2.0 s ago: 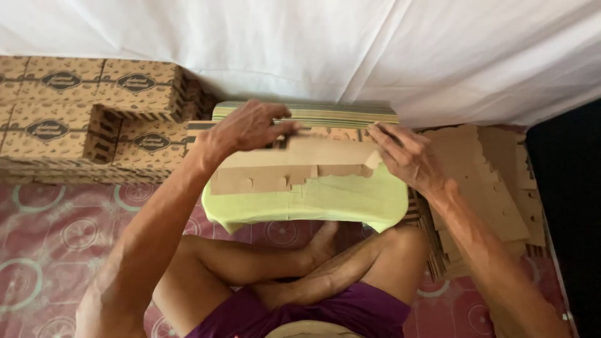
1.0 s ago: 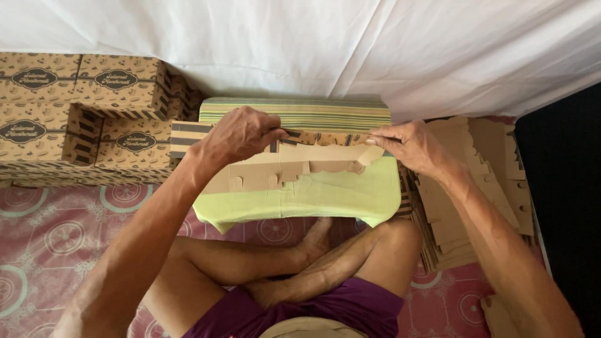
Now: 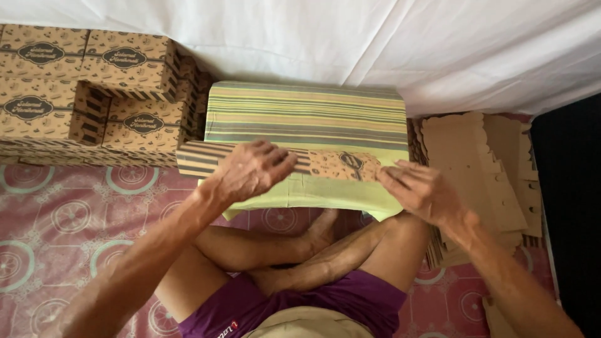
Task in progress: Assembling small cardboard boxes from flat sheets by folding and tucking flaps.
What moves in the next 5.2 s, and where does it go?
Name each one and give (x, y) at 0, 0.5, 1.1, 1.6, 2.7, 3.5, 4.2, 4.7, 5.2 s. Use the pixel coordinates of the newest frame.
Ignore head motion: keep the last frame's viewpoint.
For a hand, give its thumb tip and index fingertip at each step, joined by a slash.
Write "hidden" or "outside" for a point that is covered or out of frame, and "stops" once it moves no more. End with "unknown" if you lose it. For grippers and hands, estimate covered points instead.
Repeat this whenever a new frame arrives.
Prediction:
printed cardboard box blank: (286, 162) (287, 176) (287, 169) (288, 166) (292, 159) (294, 159) (294, 160) stops
left hand: (289, 165)/(285, 164) (284, 196)/(291, 187) (281, 195)/(285, 175) (269, 185)/(277, 169) (235, 174)/(245, 158) (297, 182)/(304, 168) (304, 188)/(303, 162) (308, 164)/(309, 142) (261, 153)/(255, 129)
right hand: (386, 182)/(377, 175) (371, 206)/(364, 201) (367, 200)/(362, 194) (366, 197)/(362, 191) (370, 191)/(367, 186) (370, 194)/(366, 187) (342, 199)/(347, 179) (314, 166)/(317, 141) (337, 162)/(350, 134)

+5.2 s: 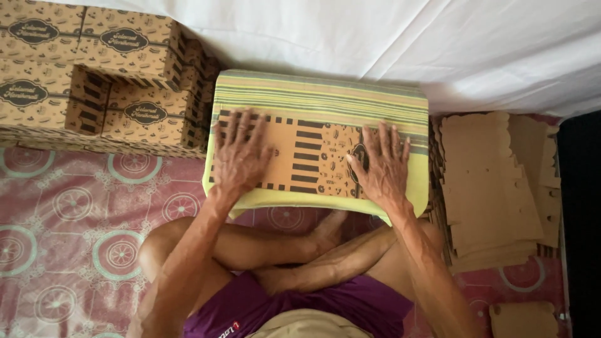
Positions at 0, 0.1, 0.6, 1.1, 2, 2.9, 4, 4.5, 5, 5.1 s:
left hand: (270, 144)/(264, 116) (260, 142)/(249, 115) (317, 149)/(316, 120) (264, 135)/(254, 105) (295, 137)/(300, 116) (325, 127)/(321, 135) (250, 111)/(243, 120) (227, 108)/(223, 119) (291, 170)/(285, 169) (317, 179)/(307, 184)
right hand: (352, 157)/(368, 126) (354, 157)/(369, 126) (322, 151)/(318, 122) (328, 148)/(337, 120) (334, 150)/(337, 120) (334, 150)/(339, 122) (335, 146)/(334, 121) (313, 163)/(316, 128) (323, 148)/(318, 127) (324, 148)/(318, 126)

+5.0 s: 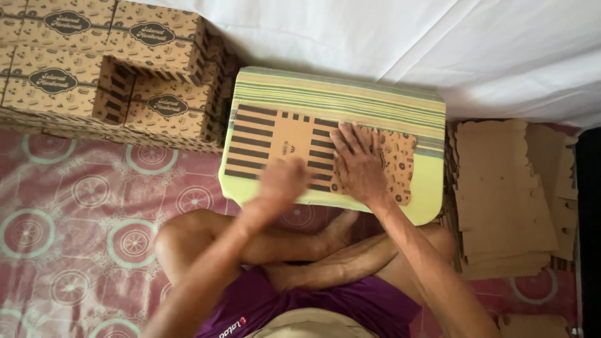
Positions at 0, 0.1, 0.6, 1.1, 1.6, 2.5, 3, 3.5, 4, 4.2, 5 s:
left hand: (302, 175)/(296, 174) (328, 184)/(318, 189) (330, 186)/(327, 186) (289, 181)/(280, 181) (239, 176)/(235, 181) (320, 145)/(312, 118) (319, 147)/(312, 118) stops
right hand: (335, 154)/(331, 133) (337, 154)/(331, 133) (323, 166)/(329, 132) (319, 172)/(327, 132) (318, 171)/(326, 132) (318, 172)/(326, 132) (319, 188)/(321, 163) (383, 198)/(381, 173) (422, 208)/(424, 182) (409, 179)/(435, 156) (372, 157)/(389, 130)

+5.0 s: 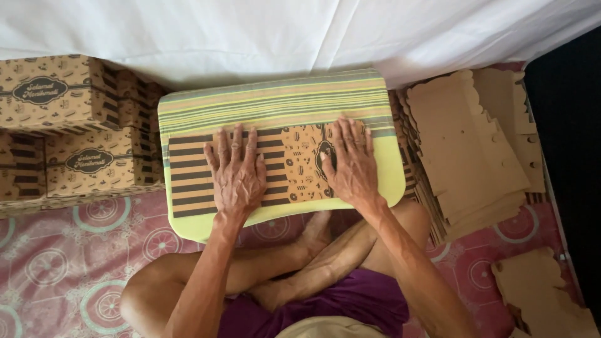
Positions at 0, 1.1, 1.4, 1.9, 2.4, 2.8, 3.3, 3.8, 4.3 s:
left hand: (261, 157)/(254, 129) (284, 179)/(273, 149) (274, 199)/(253, 166) (226, 145)/(207, 120) (243, 210)/(232, 180) (286, 214)/(258, 181) (237, 217)/(204, 192) (239, 212)/(215, 189) (255, 211)/(235, 184)
right hand: (325, 153)/(335, 122) (287, 150)/(285, 122) (278, 158)/(286, 123) (275, 166)/(278, 130) stops

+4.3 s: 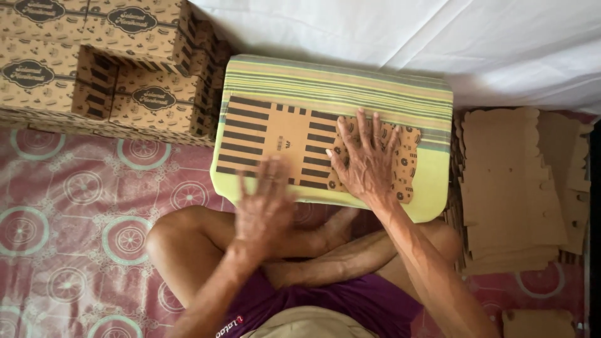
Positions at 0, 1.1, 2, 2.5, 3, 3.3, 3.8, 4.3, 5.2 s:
left hand: (296, 192)/(286, 160) (262, 128)/(246, 105) (304, 135)/(297, 102) (305, 136)/(300, 103) (308, 137)/(301, 104) (307, 136)/(302, 101) (306, 134)/(300, 101) (310, 138)/(303, 105) (307, 138)/(306, 108)
right hand: (330, 152)/(340, 118) (337, 148)/(337, 119) (311, 149)/(307, 118) (363, 160)/(377, 129) (390, 166)/(413, 134) (324, 169)/(345, 133) (332, 188)/(353, 145) (376, 214)/(398, 176) (331, 152)/(350, 122)

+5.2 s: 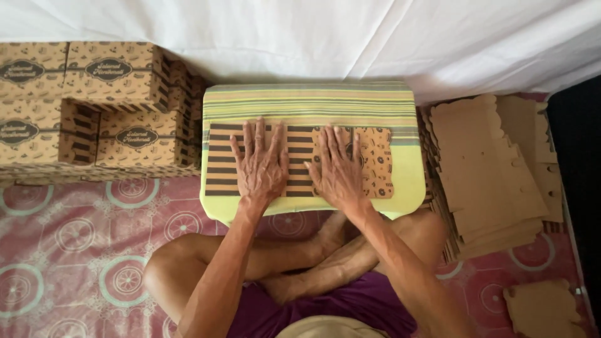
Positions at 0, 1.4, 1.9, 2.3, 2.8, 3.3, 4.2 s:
left hand: (284, 151)/(279, 125) (284, 152)/(281, 125) (284, 152)/(280, 125) (271, 151)/(266, 123) (326, 161)/(322, 131) (307, 199)/(309, 162) (319, 160)/(318, 135)
right hand: (309, 160)/(322, 131) (319, 156)/(321, 134) (309, 161)/(320, 129) (346, 159)/(360, 129) (350, 161)/(365, 130) (363, 138)/(367, 125) (341, 162)/(343, 143)

